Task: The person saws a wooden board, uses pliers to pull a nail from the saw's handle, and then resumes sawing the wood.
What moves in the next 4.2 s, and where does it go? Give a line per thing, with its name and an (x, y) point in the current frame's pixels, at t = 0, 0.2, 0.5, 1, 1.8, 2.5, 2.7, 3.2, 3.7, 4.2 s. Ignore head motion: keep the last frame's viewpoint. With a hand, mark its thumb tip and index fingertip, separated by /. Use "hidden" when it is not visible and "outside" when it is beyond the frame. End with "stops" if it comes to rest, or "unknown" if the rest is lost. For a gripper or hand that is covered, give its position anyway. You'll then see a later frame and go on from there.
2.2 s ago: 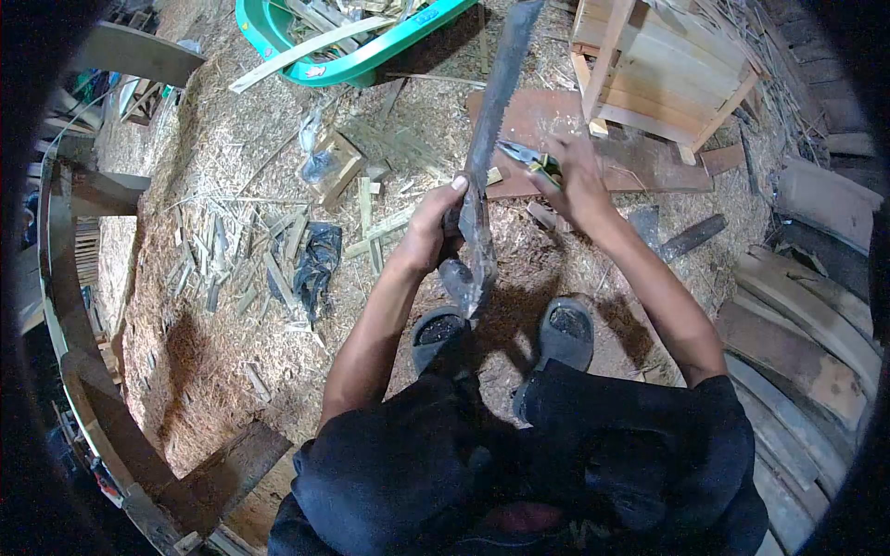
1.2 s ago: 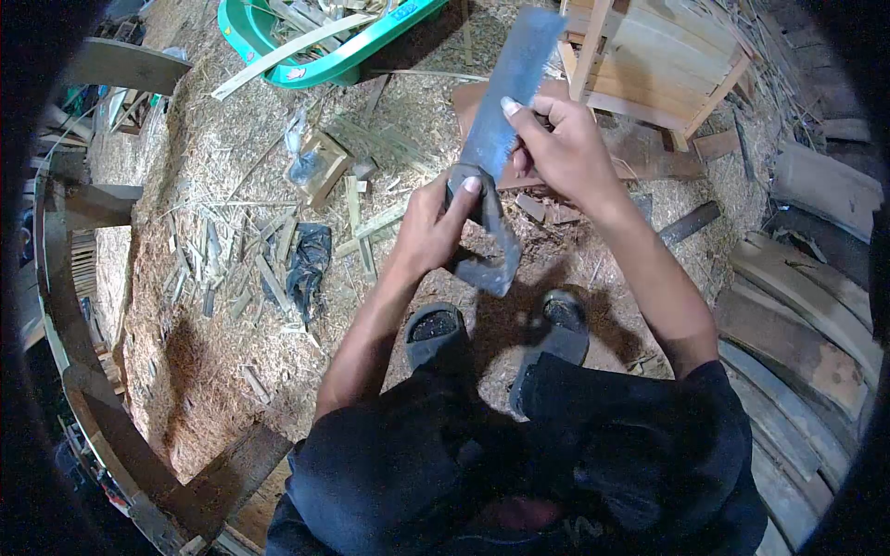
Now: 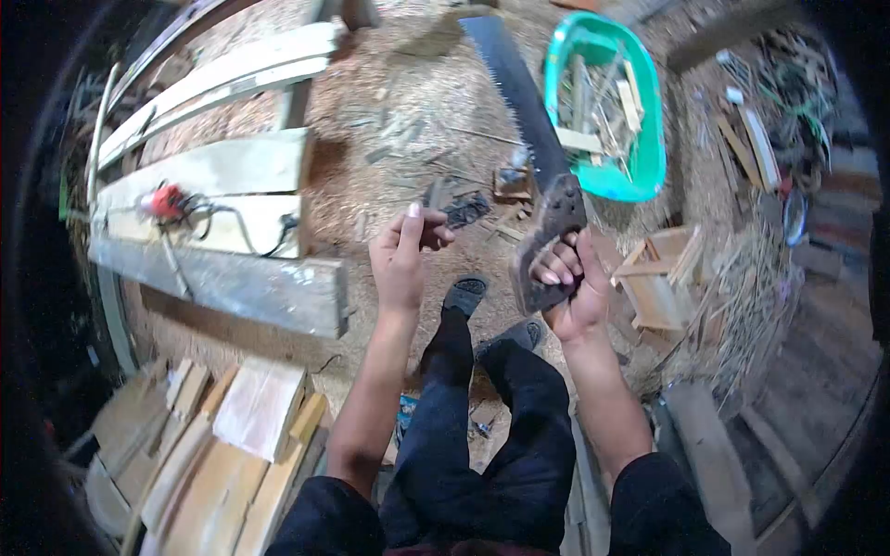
hand saw with dark handle: (548, 160) (418, 111) (261, 152) (287, 136) (577, 216) (593, 267) (614, 252) (426, 150) (312, 155) (295, 155)
short wooden stick: hidden hidden hidden hidden (537, 216) (562, 249) (568, 235) (309, 142) (241, 149) (231, 140)
left hand: (410, 207)/(440, 218) (274, 238)/(307, 241) (226, 222)/(229, 218) (256, 217)/(248, 209) (505, 255)/(509, 244) (553, 255)/(561, 245) (565, 243)/(562, 247) (330, 147)/(319, 133) (269, 152)/(262, 143) (268, 141)/(261, 135)
right hand: (591, 232)/(577, 243) (499, 190)/(475, 218) (293, 206)/(314, 232) (303, 171)/(318, 185) (561, 282)/(554, 288) (574, 292)/(572, 297) (599, 289)/(595, 289) (448, 225)/(454, 236) (332, 190)/(348, 206) (310, 180)/(329, 193)

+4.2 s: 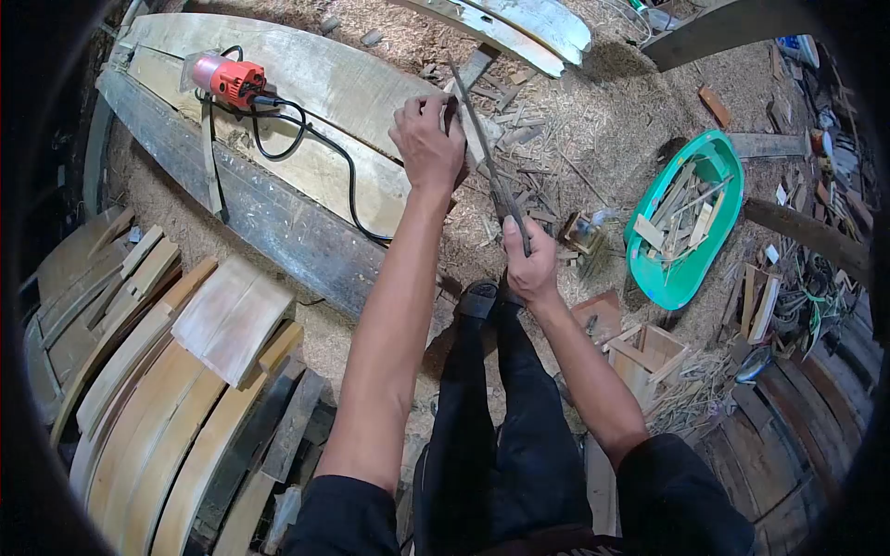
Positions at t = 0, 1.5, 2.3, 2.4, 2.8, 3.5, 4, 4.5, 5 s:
hand saw with dark handle: (491, 167) (469, 106) (465, 81) (466, 80) (469, 78) (407, 150) (174, 68) (186, 33) (235, 65)
short wooden stick: (448, 111) (364, 157) (364, 157) (364, 157) (361, 191) (358, 236) (126, 160) (134, 117) (182, 182)
red trim router with black cord: (229, 78) (229, 78) (229, 78) (229, 78) (229, 78) (229, 78) (204, 83) (223, 86) (187, 97)
left hand: (454, 114)/(447, 99) (431, 88)/(379, 79) (419, 69)/(365, 73) (417, 71)/(365, 74) (455, 99)/(440, 83) (391, 239)/(384, 231) (185, 128)/(182, 126) (183, 91)/(179, 99) (247, 165)/(234, 175)
right hand: (505, 221)/(510, 239) (487, 153)/(496, 184) (489, 122)/(496, 148) (489, 120)/(500, 148) (495, 127)/(499, 154) (427, 232)/(442, 219) (188, 122)/(208, 102) (216, 69)/(224, 56) (239, 129)/(262, 115)

